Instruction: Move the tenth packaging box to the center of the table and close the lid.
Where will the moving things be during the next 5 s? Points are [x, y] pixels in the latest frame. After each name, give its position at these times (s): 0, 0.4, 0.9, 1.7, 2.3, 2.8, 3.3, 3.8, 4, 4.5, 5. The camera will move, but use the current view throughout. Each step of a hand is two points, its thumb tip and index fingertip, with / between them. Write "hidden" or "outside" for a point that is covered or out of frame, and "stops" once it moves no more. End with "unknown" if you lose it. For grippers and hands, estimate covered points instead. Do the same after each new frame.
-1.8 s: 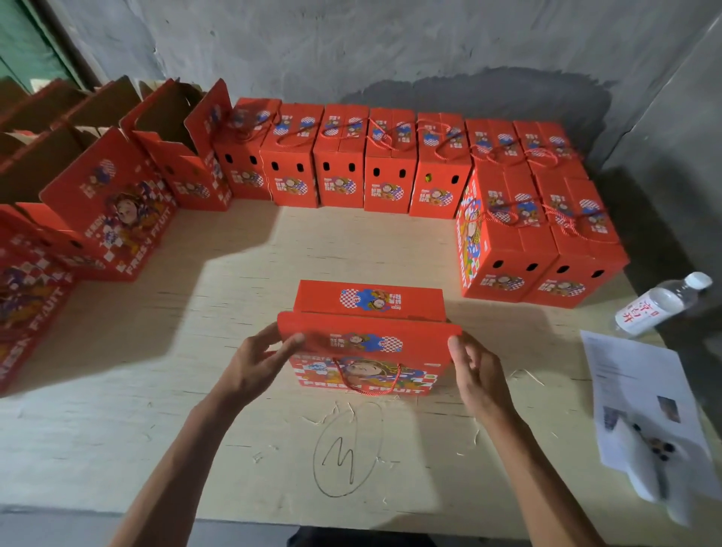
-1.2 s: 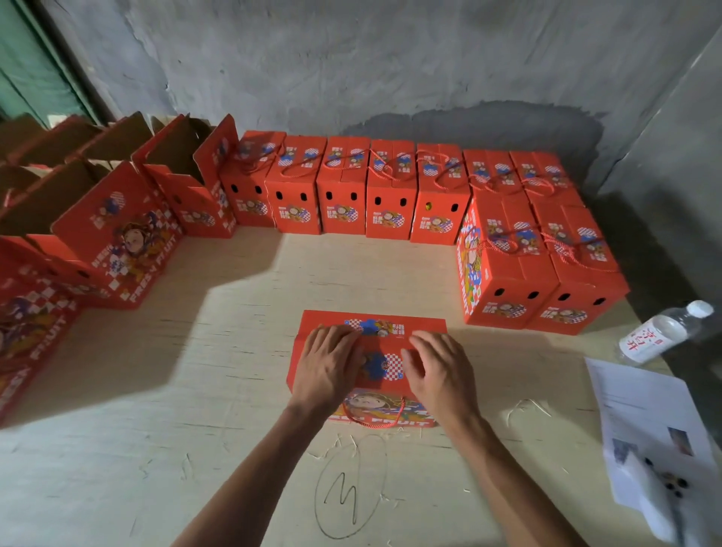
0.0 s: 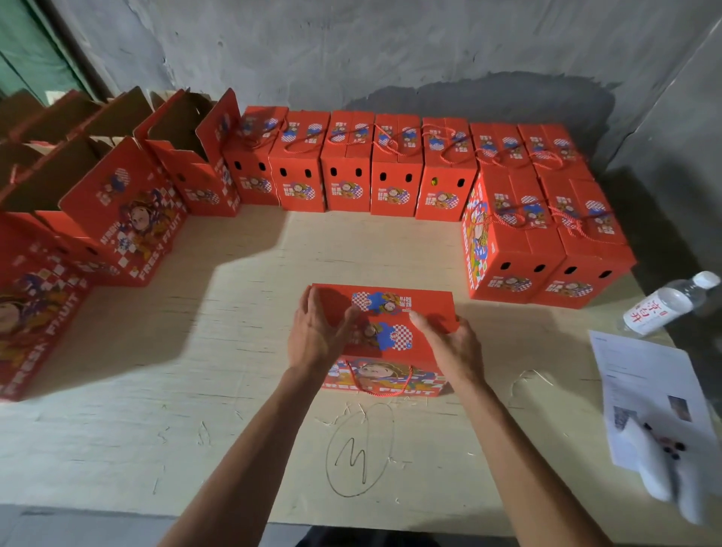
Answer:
red fruit gift box with rope handles: [381, 338] [379, 340] [378, 339] [374, 341] [364, 336] [359, 336] [368, 344] [404, 314] [421, 292] [438, 254] [443, 255]
left hand: [355, 308]/[312, 289] [347, 306]/[326, 311] [330, 308]/[327, 314] [330, 338]/[335, 339] [330, 296]/[327, 315] [334, 299]/[341, 316] [370, 248]/[382, 253] [421, 201]/[424, 219] [438, 176]/[441, 187] [457, 215]/[447, 192] [451, 205]/[453, 209]
right hand: [415, 314]/[438, 319] [430, 313]/[435, 324] [432, 314]/[436, 326] [409, 300]/[432, 290] [400, 317]/[404, 326] [369, 294]/[379, 311] [361, 260]/[351, 265] [413, 216]/[409, 222] [437, 194]/[435, 198] [463, 145]/[464, 157] [436, 164]/[449, 177]

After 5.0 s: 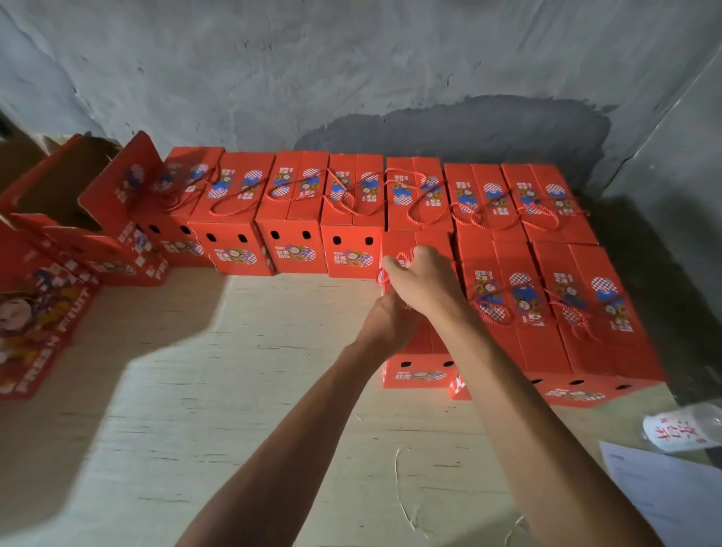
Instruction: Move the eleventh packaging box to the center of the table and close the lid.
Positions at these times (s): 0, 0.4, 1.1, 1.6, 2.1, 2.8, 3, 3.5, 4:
red fruit gift box with rope handles: [420, 316] [433, 294] stops
red fruit gift box with rope handles: [34, 310] [34, 310] [34, 310] [34, 310] [34, 310] [30, 302] [50, 324] [127, 356] [256, 387]
left hand: [415, 306]/[419, 307] [328, 355]/[340, 367] [0, 514]/[30, 487] outside outside outside outside outside [75, 500]/[88, 490]
right hand: [390, 255]/[409, 275] [298, 324]/[321, 316] outside/[12, 478] outside outside outside outside [61, 379]/[49, 380] [179, 484]/[183, 472]

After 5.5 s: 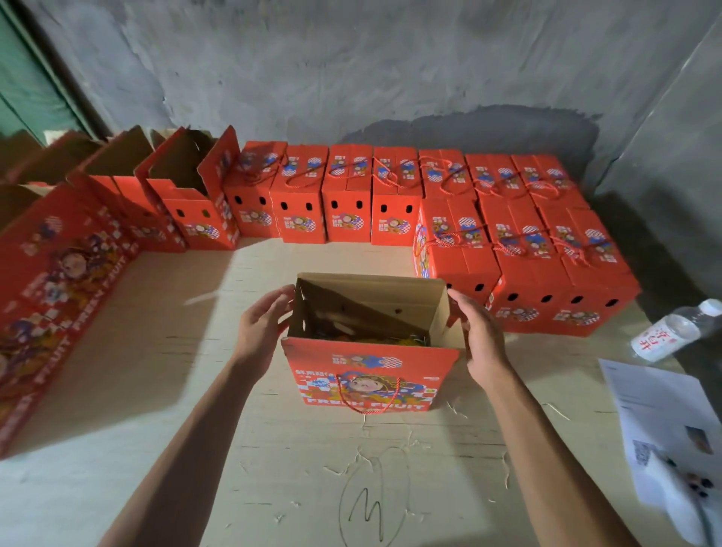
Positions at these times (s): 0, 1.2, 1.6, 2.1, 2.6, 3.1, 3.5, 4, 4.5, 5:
red fruit gift box with rope handles: [370, 347] [371, 355] stops
left hand: [286, 296]/[295, 289] [328, 308]/[311, 277] [336, 307]/[321, 298] [331, 307]/[319, 297] [334, 326]/[327, 297] [340, 331]/[327, 295] [329, 318]/[328, 313] [329, 315]/[326, 307] [282, 324]/[299, 323] [285, 321]/[299, 314]
right hand: [453, 299]/[448, 291] [410, 300]/[422, 289] [415, 307]/[420, 302] [417, 314]/[424, 303] [413, 332]/[414, 309] [415, 327]/[418, 301] [416, 329]/[422, 306] [419, 329]/[424, 310] [453, 341]/[439, 331] [442, 328]/[435, 315]

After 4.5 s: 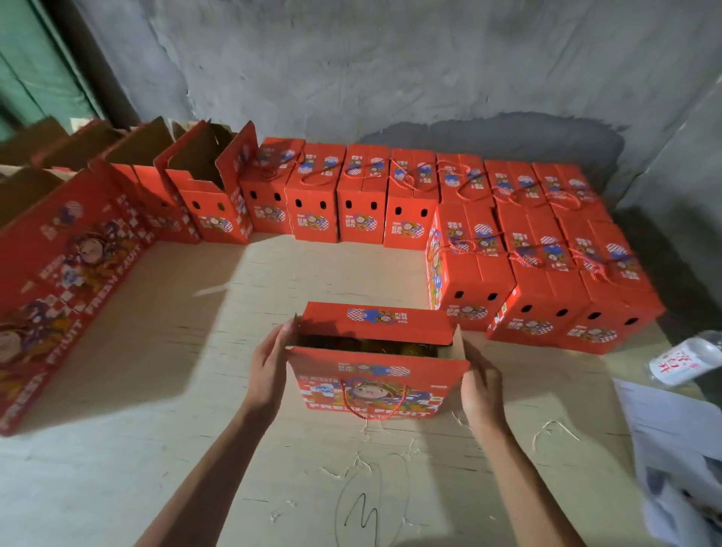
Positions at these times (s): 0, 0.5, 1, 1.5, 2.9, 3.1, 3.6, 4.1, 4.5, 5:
left hand: [289, 323]/[306, 322] [293, 320]/[307, 313] [289, 296]/[304, 313] [328, 314]/[341, 308] [317, 326]/[316, 324] [344, 307]/[334, 333] [319, 294]/[339, 311] [338, 346]/[342, 303] [269, 311]/[309, 327] [313, 305]/[321, 305]
right hand: [463, 351]/[449, 340] [453, 338]/[446, 323] [466, 315]/[457, 337] [434, 309]/[421, 320] [426, 302]/[431, 332] [439, 310]/[424, 341] [418, 348]/[420, 316] [412, 349]/[421, 306] [480, 325]/[437, 342] [458, 317]/[448, 314]

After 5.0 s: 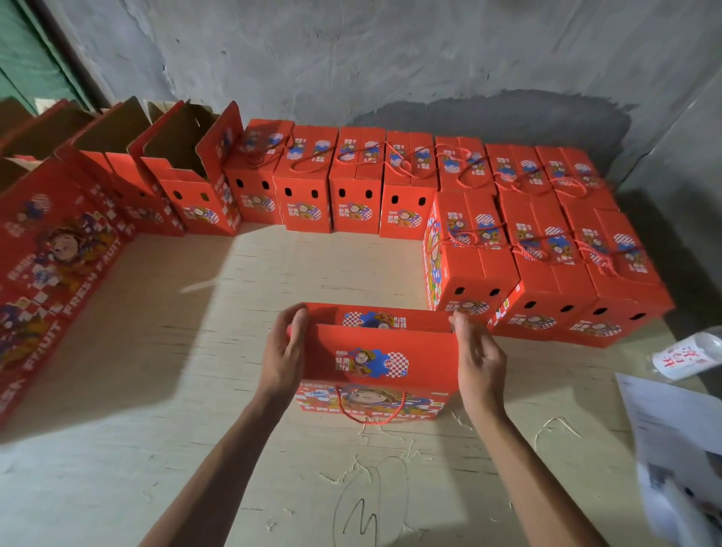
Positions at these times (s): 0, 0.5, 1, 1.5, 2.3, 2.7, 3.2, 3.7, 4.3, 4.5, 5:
red fruit gift box with rope handles: [377, 363] [372, 359] [373, 366] [370, 365] [370, 363] [370, 366] [369, 366] [367, 362] [361, 350] [348, 350] [315, 345]
left hand: [305, 311]/[314, 308] [365, 343]/[357, 334] [367, 343]/[368, 340] [320, 334]/[315, 314] [315, 334]/[317, 332] [315, 334]/[314, 338] [322, 353]/[307, 367] [363, 371]/[336, 371] [347, 355]/[332, 350] [311, 333]/[308, 323] [271, 317]/[275, 345]
right hand: [461, 321]/[450, 317] [383, 345]/[393, 334] [388, 342]/[393, 341] [417, 340]/[426, 322] [424, 337]/[444, 322] [433, 333]/[435, 332] [437, 335]/[438, 335] [435, 333]/[452, 312] [387, 311]/[420, 327] [379, 317]/[420, 349] [344, 328]/[352, 335]

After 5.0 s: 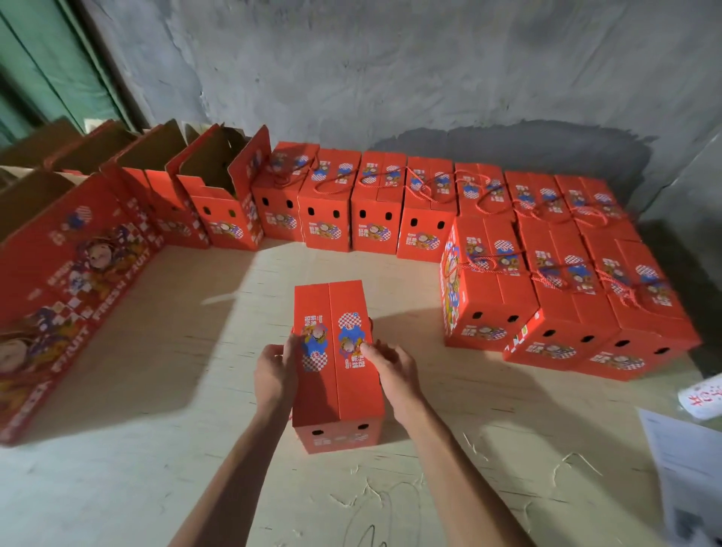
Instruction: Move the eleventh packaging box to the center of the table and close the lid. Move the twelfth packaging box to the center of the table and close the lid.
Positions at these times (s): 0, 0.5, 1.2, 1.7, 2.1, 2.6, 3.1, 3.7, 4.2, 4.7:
red fruit gift box with rope handles: [335, 363] [337, 365] [341, 366] [368, 343] [403, 314] [420, 293] [421, 287] [427, 275] stops
left hand: [292, 333]/[295, 360] [305, 294]/[322, 320] [285, 319]/[293, 322] [327, 309]/[338, 304] [372, 266]/[390, 267] [399, 245]/[409, 243] [399, 239]/[391, 233] [271, 284]/[273, 274] [30, 404]/[43, 388] outside
right hand: [363, 347]/[370, 355] [345, 305]/[333, 326] [322, 281]/[309, 310] [362, 237]/[349, 266] [409, 194]/[395, 217] [436, 184]/[426, 202] [420, 212]/[432, 228] [294, 273]/[304, 269] [61, 390]/[85, 374] outside

